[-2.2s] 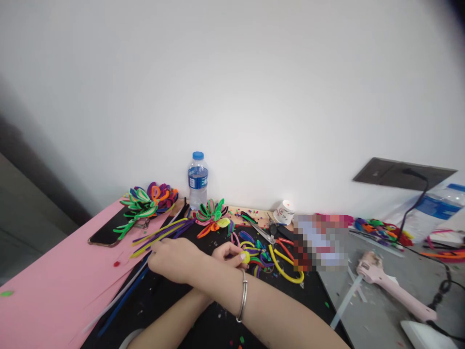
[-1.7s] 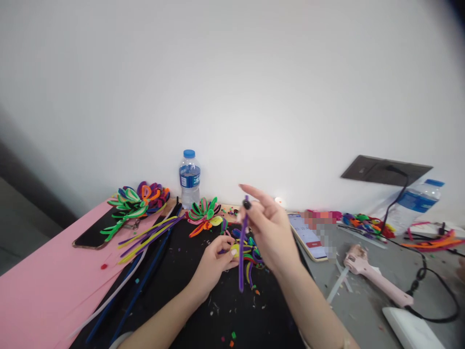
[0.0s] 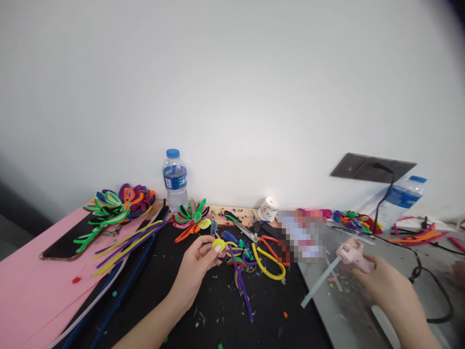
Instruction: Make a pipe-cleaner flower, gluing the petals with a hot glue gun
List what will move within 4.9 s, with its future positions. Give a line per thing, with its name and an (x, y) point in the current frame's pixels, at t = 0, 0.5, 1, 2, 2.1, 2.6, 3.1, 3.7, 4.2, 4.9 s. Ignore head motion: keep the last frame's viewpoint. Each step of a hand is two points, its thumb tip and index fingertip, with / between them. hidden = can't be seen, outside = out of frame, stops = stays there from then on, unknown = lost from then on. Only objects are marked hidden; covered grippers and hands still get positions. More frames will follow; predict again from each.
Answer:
yellow pipe-cleaner coil: (219, 245) (217, 246) (219, 249) (230, 259) (230, 259) (230, 260) (230, 260) (229, 259) (231, 262) (229, 258)
pink hot glue gun: (358, 259) (324, 236) (274, 249) (271, 258) stops
left hand: (220, 247)/(217, 242) (220, 247)/(216, 243) (221, 250)/(217, 245) (230, 262)/(227, 256) stops
right hand: (354, 266)/(356, 258) (319, 251)/(312, 238) (268, 259)/(266, 259) (265, 269)/(260, 269) stops

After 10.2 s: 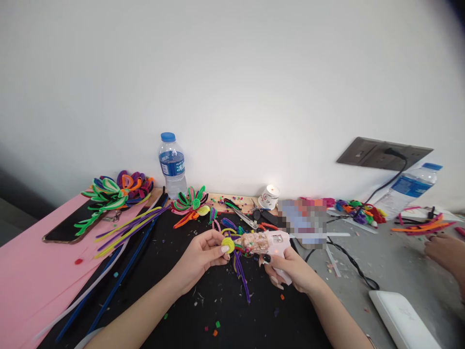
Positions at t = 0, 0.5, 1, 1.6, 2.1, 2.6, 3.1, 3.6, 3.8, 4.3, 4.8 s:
pink hot glue gun: (273, 244) (273, 244) (273, 245) (273, 245) (273, 245) (272, 247) (273, 245) (273, 245) (274, 244) (277, 242) (322, 224)
right hand: (265, 257)/(263, 263) (265, 257)/(264, 263) (265, 258)/(264, 262) (265, 258)/(263, 263) (265, 258)/(264, 262) (266, 262)/(266, 267) (266, 259)/(264, 263) (266, 259)/(261, 258) (266, 258)/(262, 258) (268, 254)/(265, 255) (314, 236)/(312, 241)

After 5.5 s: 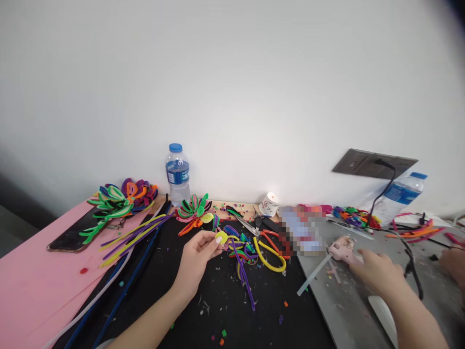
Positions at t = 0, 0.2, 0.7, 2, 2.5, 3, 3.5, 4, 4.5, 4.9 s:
yellow pipe-cleaner coil: (222, 238) (221, 237) (223, 239) (228, 244) (215, 231) (218, 234) (219, 235) (220, 236) (224, 240) (227, 242)
purple pipe cleaner: (244, 275) (244, 275) (249, 273) (252, 236) (251, 243) (246, 255) (250, 257) (253, 249) (252, 241) (250, 241)
left hand: (221, 239)/(219, 238) (220, 239)/(218, 237) (223, 240)/(220, 238) (228, 245)/(225, 243) (215, 234)/(212, 232) (217, 235)/(214, 233) (219, 237)/(216, 235) (219, 237)/(216, 237) (222, 241)/(218, 237) (224, 244)/(222, 238)
right hand: (353, 258)/(355, 256) (319, 243)/(318, 242) (243, 250)/(245, 256) (266, 231)/(270, 234) (262, 234)/(266, 239) (254, 254)/(250, 257) (264, 259)/(254, 262) (263, 247)/(258, 254) (260, 244)/(249, 241) (263, 243)/(252, 239)

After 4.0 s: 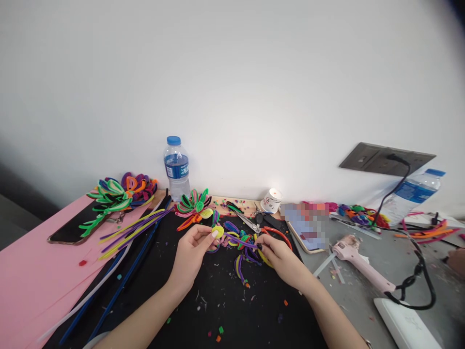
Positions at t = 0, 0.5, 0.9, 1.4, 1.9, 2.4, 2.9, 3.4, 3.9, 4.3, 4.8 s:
yellow pipe-cleaner coil: (218, 232) (222, 236) (225, 239) (226, 241) (227, 242) (226, 242) (226, 242) (226, 241) (225, 240) stops
left hand: (217, 234)/(215, 233) (220, 237)/(217, 233) (222, 240)/(220, 235) (224, 241)/(221, 233) (224, 242)/(224, 236) (224, 243)/(225, 238) (224, 242)/(225, 235) (223, 242)/(226, 236) (223, 241)/(225, 238) (221, 240)/(224, 238) (220, 239)/(222, 239)
right hand: (263, 245)/(258, 252) (260, 241)/(249, 238) (263, 240)/(251, 236) (264, 239)/(252, 238) (265, 240)/(253, 240) (265, 240)/(254, 239) (265, 240)/(254, 240) (265, 241)/(253, 241) (262, 243)/(252, 242) (260, 246)/(250, 244) (257, 254)/(245, 254)

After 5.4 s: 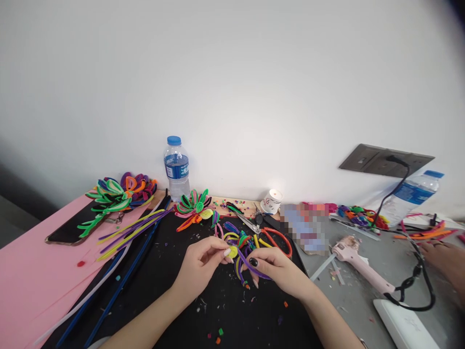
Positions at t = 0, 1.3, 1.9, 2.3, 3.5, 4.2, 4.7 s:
yellow pipe-cleaner coil: (232, 252) (238, 261) stops
purple pipe cleaner: (249, 266) (267, 279) (250, 259) (250, 260) (263, 276) (256, 284) (252, 288)
left hand: (228, 252)/(231, 254) (233, 260)/(235, 265) (233, 258)/(233, 263) (234, 258)/(233, 262) (235, 255)/(230, 259) stops
right hand: (252, 261)/(245, 274) (258, 266)/(257, 279) (256, 262)/(254, 269) (256, 262)/(253, 268) (254, 261)/(254, 267) (249, 266)/(251, 272) (247, 267)/(248, 272)

